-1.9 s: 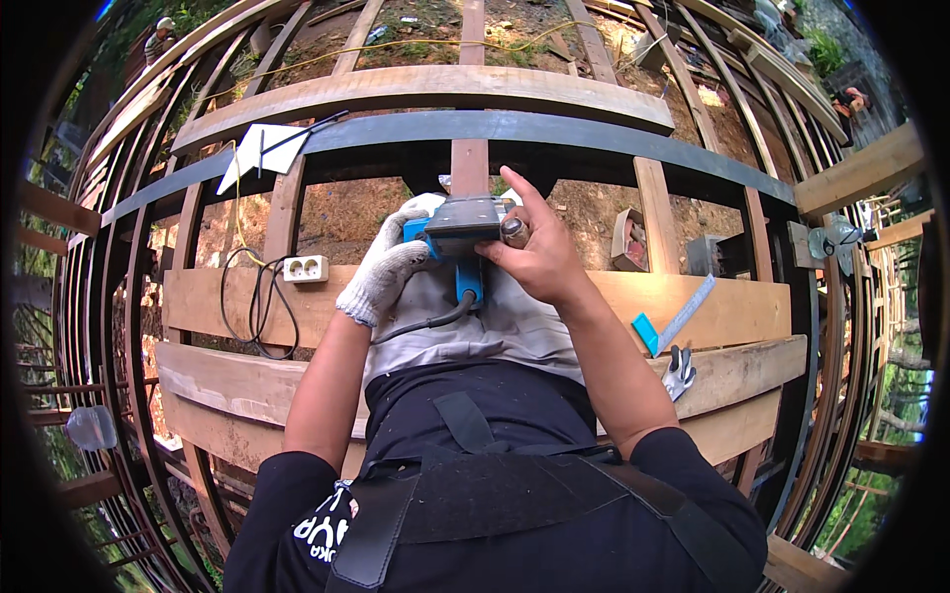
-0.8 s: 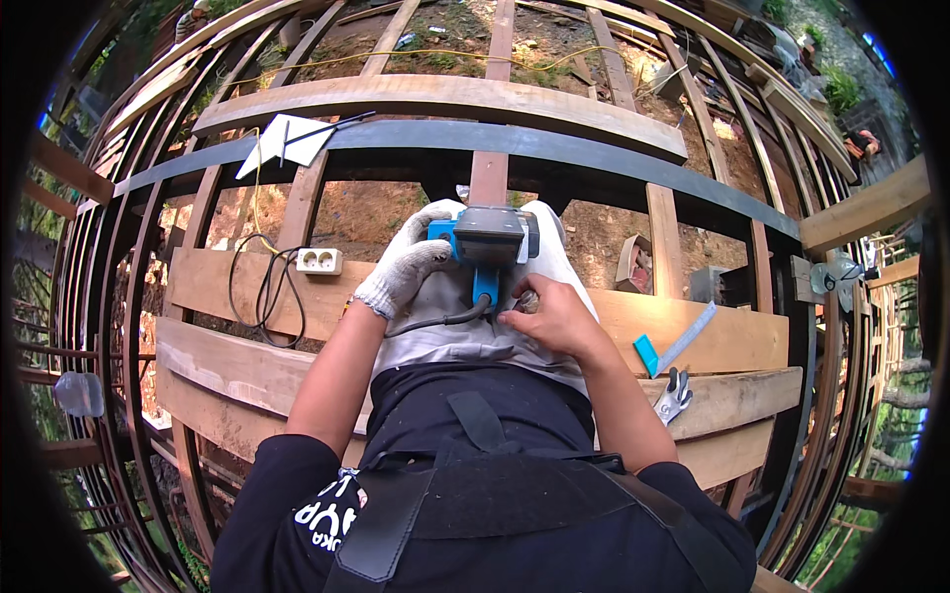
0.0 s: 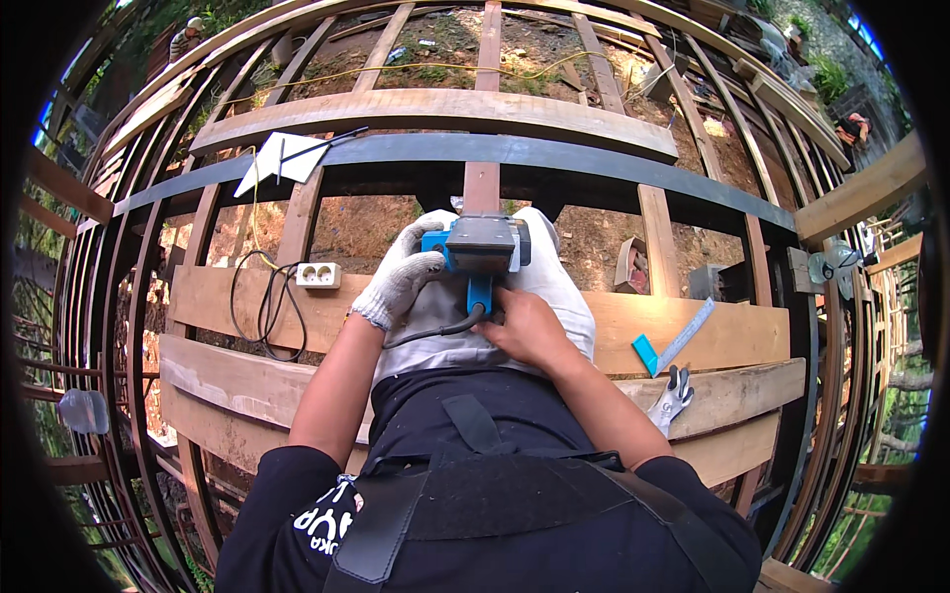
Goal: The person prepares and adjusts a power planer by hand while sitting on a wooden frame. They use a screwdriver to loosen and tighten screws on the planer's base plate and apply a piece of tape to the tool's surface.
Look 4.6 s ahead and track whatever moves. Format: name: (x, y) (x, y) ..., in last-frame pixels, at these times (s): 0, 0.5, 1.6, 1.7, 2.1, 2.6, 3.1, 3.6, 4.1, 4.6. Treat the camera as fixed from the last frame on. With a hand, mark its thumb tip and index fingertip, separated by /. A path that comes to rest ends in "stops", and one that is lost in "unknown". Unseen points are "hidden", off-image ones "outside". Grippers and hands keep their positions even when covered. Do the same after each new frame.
blue power planer: (478, 252) (479, 251) (486, 270) (488, 274) (489, 265) stops
screwdriver with worn handle: hidden hidden (591, 288) (628, 277) (561, 177) (531, 166) (529, 164) (528, 162) (522, 163) (530, 170)
left hand: (447, 259)/(452, 222) (445, 257)/(448, 221) (453, 312)/(449, 256) (457, 315)/(453, 259) (474, 319)/(464, 250) (491, 348)/(476, 257) stops
right hand: (477, 327)/(494, 305) (476, 325)/(492, 306) (570, 293)/(572, 287) (629, 233)/(622, 236) (602, 111)/(579, 122) (545, 107)/(540, 122) (541, 106)/(540, 122) (542, 106)/(541, 122) (523, 113)/(523, 124) (537, 124)/(528, 126)

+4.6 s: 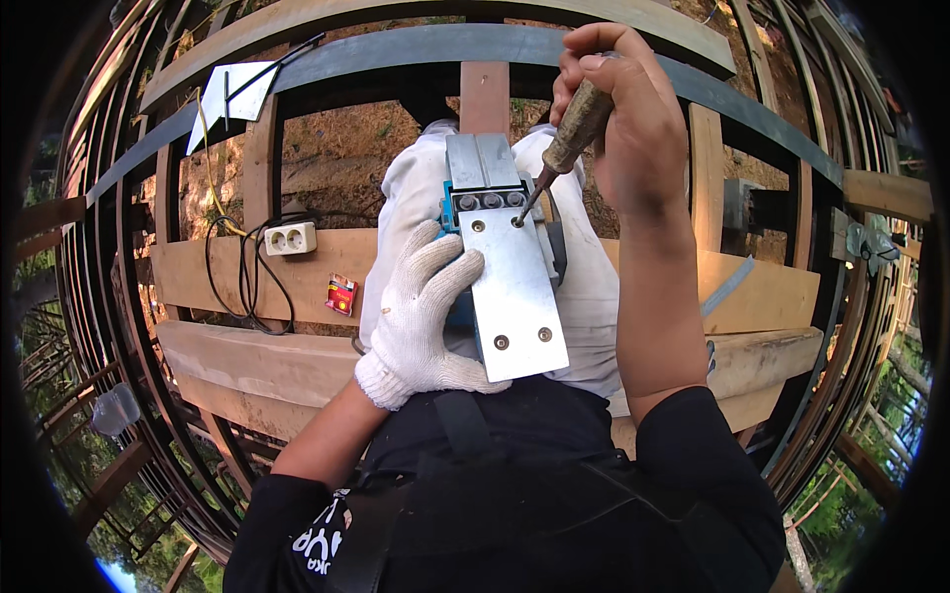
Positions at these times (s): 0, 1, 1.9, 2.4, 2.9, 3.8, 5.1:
screwdriver with worn handle: (567, 145) (572, 150) (655, 218) (627, 288) (630, 296) (619, 293) (638, 281)
left hand: (500, 377)/(474, 259) (501, 369)/(476, 260) (496, 358)/(474, 258) (500, 362)/(474, 257) (504, 367)/(479, 260) (503, 370)/(481, 265) (501, 377)/(475, 272)
right hand: (586, 59)/(566, 57) (591, 40)/(560, 68) (777, 112)/(714, 98) (734, 155)/(657, 155) (736, 180)/(652, 170) (728, 193)/(647, 196) (588, 275)/(590, 231)

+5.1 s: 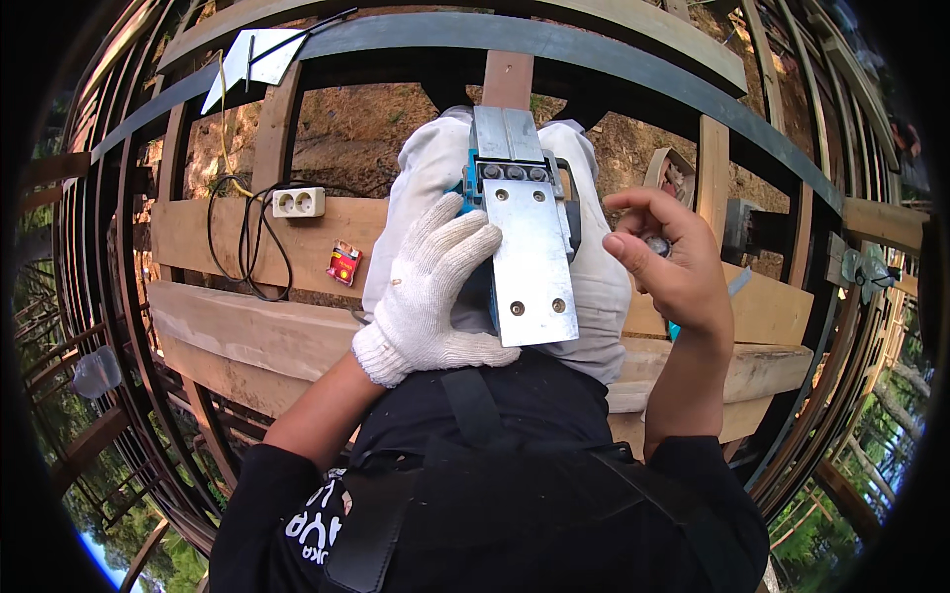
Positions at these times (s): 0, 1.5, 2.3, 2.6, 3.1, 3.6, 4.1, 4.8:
screwdriver with worn handle: (656, 248) (656, 254) (651, 278) stops
small red cardboard pack: (344, 262) (336, 236) (408, 253) (431, 225) (458, 212) (487, 200) (495, 244) (494, 252)
left hand: (507, 347)/(495, 234) (349, 249)/(328, 219) (467, 295)/(453, 165) (449, 236)/(431, 180) (448, 279)/(448, 241) (496, 236)/(483, 149) (472, 210)/(491, 175) (477, 209)/(487, 178)
right hand: (608, 241)/(609, 206) (644, 250)/(666, 242) (465, 248)/(465, 228) (478, 247)/(484, 240) (475, 289)/(469, 269) (518, 205)/(521, 176) (505, 214)/(512, 210) (504, 216)/(500, 205)

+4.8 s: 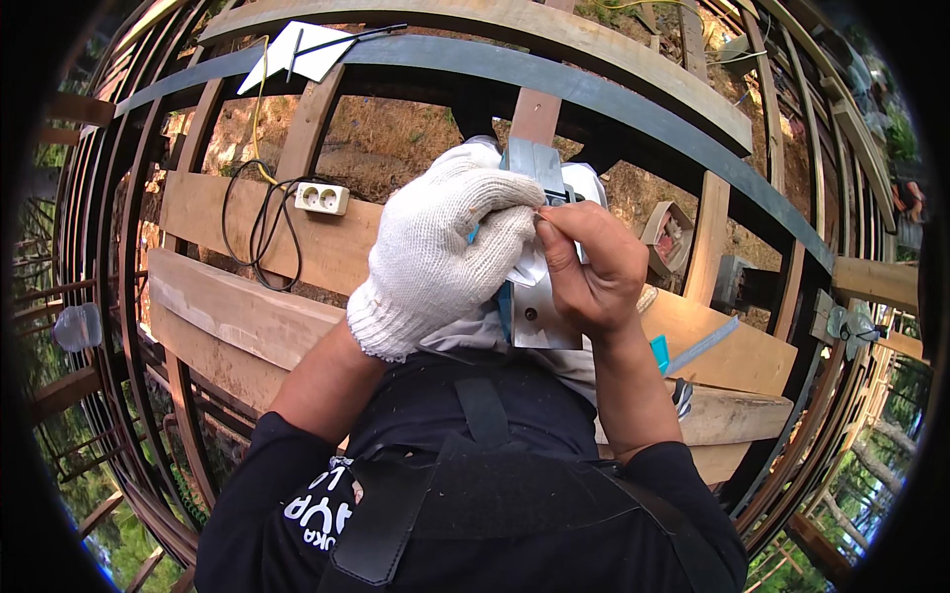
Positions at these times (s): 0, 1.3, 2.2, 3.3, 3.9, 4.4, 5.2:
small red cardboard pack: (528, 258) (519, 272) (470, 239) (356, 256) stops
small whitish piece of card or tape: hidden (545, 223) (631, 177) (529, 282) (523, 316) (523, 338) hidden
left hand: (517, 220)/(531, 195) (525, 252)/(527, 208) (475, 248)/(467, 219) (497, 313)/(499, 240) (490, 311)/(505, 286) (518, 327)/(512, 311) (465, 228)/(477, 230)
right hand: (537, 231)/(536, 220) (544, 224)/(529, 225) (620, 178)/(609, 177) (550, 290)/(555, 267) (554, 321)/(548, 307) (539, 326)/(539, 319) (540, 335)/(578, 269)

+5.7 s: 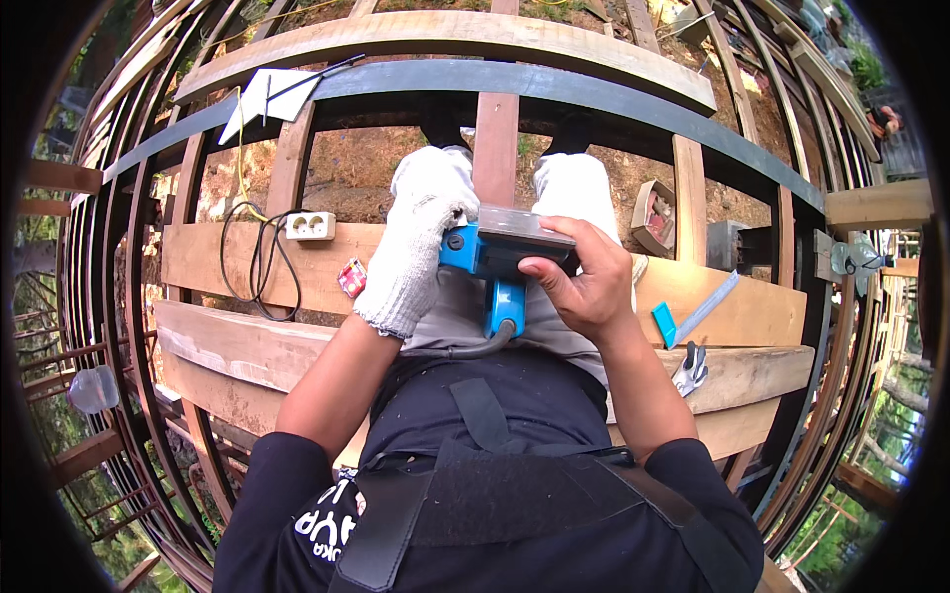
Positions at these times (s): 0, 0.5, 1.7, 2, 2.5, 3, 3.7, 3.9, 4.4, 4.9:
left hand: (458, 205)/(464, 194) (473, 214)/(482, 216) (463, 236)/(471, 225) (466, 239)/(475, 224) (474, 228)/(474, 222) (472, 227)/(472, 220) (470, 232)/(472, 224) (461, 229)/(462, 220) (480, 229)/(476, 214) (466, 210)/(469, 207)
right hand: (514, 268)/(546, 224) (534, 227)/(544, 224) (539, 220)/(537, 211) (539, 222)/(548, 196) (516, 225)/(540, 199) (510, 220)/(545, 175) (518, 228)/(548, 206) (518, 227)/(548, 205) (543, 248)/(555, 216) (545, 247)/(555, 218)

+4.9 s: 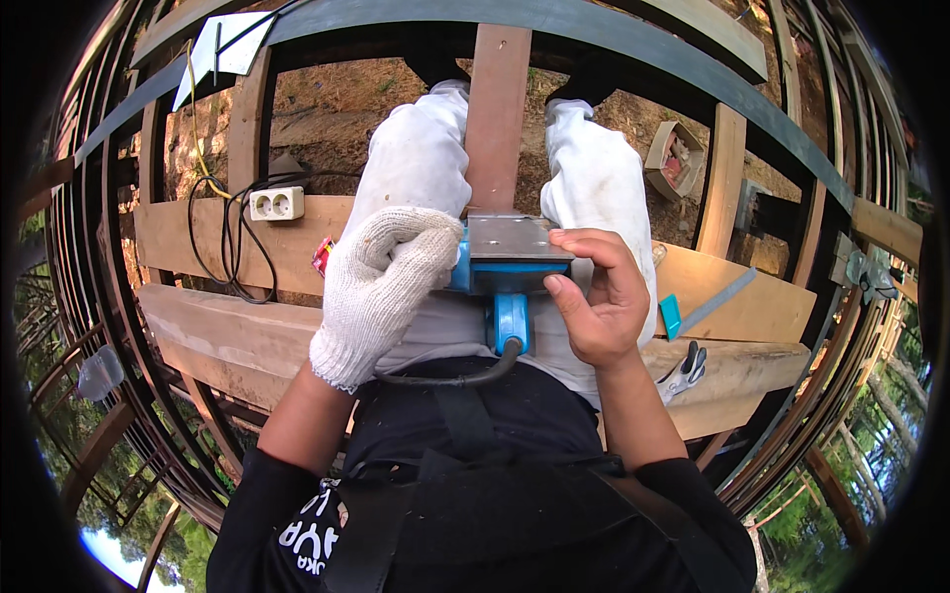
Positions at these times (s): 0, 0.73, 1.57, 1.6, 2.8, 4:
small whitish piece of card or tape: hidden (411, 279) (412, 271) (412, 269) (400, 273) (403, 230)
left hand: (443, 241)/(449, 227) (394, 269)/(421, 246) (398, 254)/(419, 245) (399, 254)/(419, 245) (376, 259)/(397, 235) (378, 236)/(398, 207)
right hand: (547, 278)/(565, 246) (559, 287)/(578, 254) (534, 289)/(549, 255) (534, 288)/(549, 254) (565, 278)/(579, 241) (572, 284)/(583, 233)

